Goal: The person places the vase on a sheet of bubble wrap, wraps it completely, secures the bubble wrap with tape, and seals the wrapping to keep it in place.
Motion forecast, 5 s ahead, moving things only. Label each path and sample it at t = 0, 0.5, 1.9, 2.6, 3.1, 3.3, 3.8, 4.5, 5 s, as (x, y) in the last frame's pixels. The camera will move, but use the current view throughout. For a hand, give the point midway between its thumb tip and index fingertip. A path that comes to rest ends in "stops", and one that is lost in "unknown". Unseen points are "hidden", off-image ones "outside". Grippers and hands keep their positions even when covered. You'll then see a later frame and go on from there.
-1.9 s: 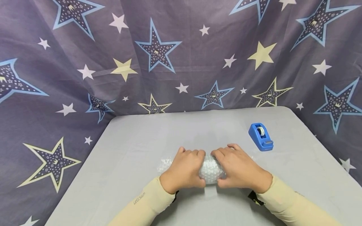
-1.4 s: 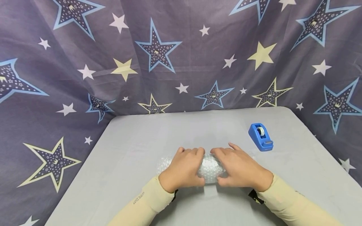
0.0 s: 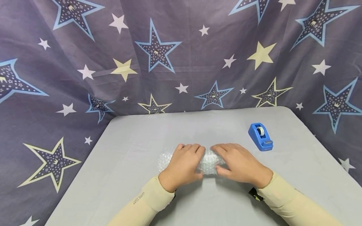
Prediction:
bubble-wrapped vase: (208, 161) (207, 160) (207, 158) (207, 157) (207, 155) stops
left hand: (197, 161) (197, 159) (199, 156) (196, 157) (196, 156) (196, 156) (196, 153) (197, 148) (198, 149)

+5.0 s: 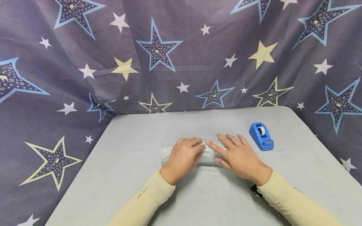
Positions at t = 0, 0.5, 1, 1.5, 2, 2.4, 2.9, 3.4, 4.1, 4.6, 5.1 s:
right hand: (207, 151) (215, 156) (265, 135) (262, 138) (261, 138) (260, 137) (261, 137) (261, 137) (263, 139) stops

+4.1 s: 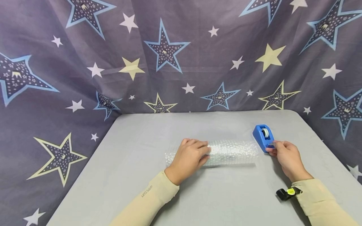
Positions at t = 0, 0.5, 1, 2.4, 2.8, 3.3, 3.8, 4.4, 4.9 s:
piece of clear tape: (270, 145) (271, 145) (271, 145) (255, 141) (217, 151) (215, 153) (215, 152) (215, 153) (215, 155)
right hand: (268, 142) (268, 145) (267, 144) (251, 141) (215, 150) (211, 154) (210, 153) (212, 157) (214, 163)

